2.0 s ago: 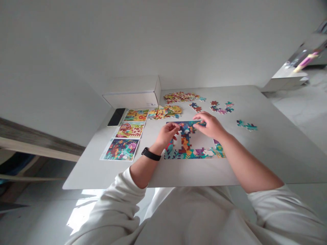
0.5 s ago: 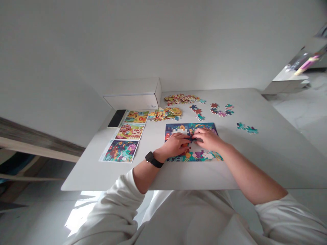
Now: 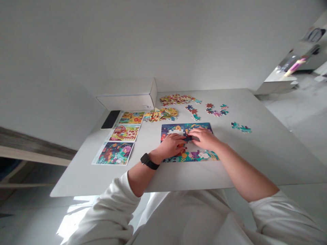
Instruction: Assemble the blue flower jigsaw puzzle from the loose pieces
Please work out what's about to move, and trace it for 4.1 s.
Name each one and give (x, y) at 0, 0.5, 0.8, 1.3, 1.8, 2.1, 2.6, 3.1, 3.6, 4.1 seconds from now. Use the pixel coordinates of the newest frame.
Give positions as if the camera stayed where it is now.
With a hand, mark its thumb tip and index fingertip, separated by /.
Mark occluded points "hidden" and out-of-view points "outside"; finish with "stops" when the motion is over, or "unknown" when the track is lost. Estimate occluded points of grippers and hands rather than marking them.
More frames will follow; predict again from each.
left hand: (183, 148)/(187, 145) (183, 148)/(188, 144) (184, 148)/(188, 145) (183, 148)/(188, 145) (183, 149)/(188, 145) (183, 148)/(188, 143) (183, 147)/(186, 143) (171, 134)/(173, 128) (168, 133)/(169, 126) (165, 131)/(167, 125)
right hand: (192, 140)/(187, 137) (193, 139)/(187, 137) (193, 138)/(188, 137) (192, 143)/(188, 137) (192, 142)/(187, 137) (190, 142)/(186, 137) (190, 140)/(187, 139) (202, 129)/(198, 129) (223, 119)/(218, 117) (211, 112)/(210, 111)

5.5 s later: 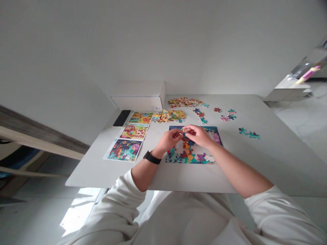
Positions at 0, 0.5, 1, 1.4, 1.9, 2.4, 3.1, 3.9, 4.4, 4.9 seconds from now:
left hand: (184, 136)/(183, 134) (179, 130)/(177, 126) (169, 123)/(172, 124) (173, 128)/(173, 126) (178, 132)/(177, 130) (179, 133)/(178, 130) (170, 136)/(174, 132) (171, 137)/(175, 135) (171, 137)/(175, 135) (175, 138)/(178, 135)
right hand: (186, 134)/(182, 129) (184, 137)/(184, 132) (186, 136)/(182, 132) (185, 137)/(182, 134) (186, 136)/(182, 128) (188, 134)/(183, 126) (184, 136)/(181, 134) (182, 137)/(178, 136) (182, 138)/(179, 136) (190, 134)/(184, 126)

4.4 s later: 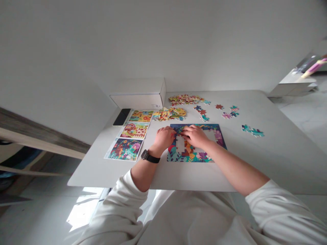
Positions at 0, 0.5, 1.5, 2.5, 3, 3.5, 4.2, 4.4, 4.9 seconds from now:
purple flower puzzle piece: (227, 115) (227, 115) (227, 115) (227, 115) (227, 115) (227, 117) (217, 111) (211, 110) (211, 110)
left hand: (173, 135)/(176, 133) (176, 137)/(180, 133) (173, 151)/(175, 132) (178, 131)/(176, 130) (177, 131)/(176, 130) (177, 130)/(177, 129) (193, 114)/(193, 111) (209, 112)/(206, 106) (212, 113)/(205, 113)
right hand: (184, 137)/(180, 135) (192, 132)/(186, 124) (218, 148)/(212, 132) (218, 129)/(215, 127) (232, 116)/(229, 114) (226, 120)/(227, 118) (219, 113)/(217, 111) (212, 111)/(212, 110) (212, 106)/(214, 109)

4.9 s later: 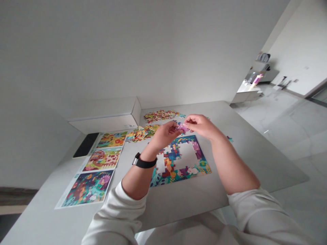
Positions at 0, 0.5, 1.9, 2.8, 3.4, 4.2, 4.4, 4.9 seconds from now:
purple flower puzzle piece: (182, 128) (178, 133) (187, 139) (190, 144) (191, 144) (190, 144) (190, 145) (193, 145)
left hand: (183, 131)/(178, 131) (177, 132)/(174, 132) (183, 141)/(186, 136) (186, 147)/(188, 145) (187, 148)/(189, 147) (187, 149)/(186, 144) (187, 148)/(187, 143) (188, 149)/(190, 147)
right hand: (181, 125)/(185, 127) (177, 130)/(181, 131) (186, 138)/(188, 135) (192, 140)/(194, 141) (194, 143)/(192, 141) (195, 144)/(191, 140) stops

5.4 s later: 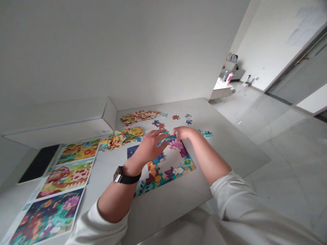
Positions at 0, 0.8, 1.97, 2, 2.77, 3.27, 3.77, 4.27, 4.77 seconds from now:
teal puzzle piece with pink tip: (188, 116) (188, 116) (188, 116) (188, 116) (188, 116) (178, 120) (156, 127) (152, 135) (153, 140)
left hand: (167, 143)/(170, 137) (150, 165)/(150, 150) (142, 153)/(141, 151) (142, 153)/(142, 151) (143, 154)/(142, 154) (142, 143)/(144, 143) (149, 134)/(149, 130) (152, 144)/(150, 135) (151, 139)/(149, 141)
right hand: (178, 141)/(173, 136) (175, 145)/(171, 135) (196, 122)/(194, 119) (197, 121)/(195, 119) (187, 119)/(191, 118) unknown

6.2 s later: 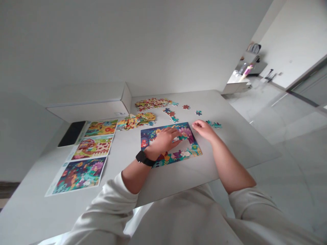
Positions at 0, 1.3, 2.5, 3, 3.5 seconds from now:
left hand: (180, 141)/(183, 136) (182, 141)/(184, 139) (148, 149)/(149, 135) (148, 156)/(148, 138) (145, 135)/(144, 132)
right hand: (191, 126)/(192, 127) (187, 138)/(186, 138) (187, 136)/(185, 133) (188, 140)/(184, 134) (194, 130)/(191, 128)

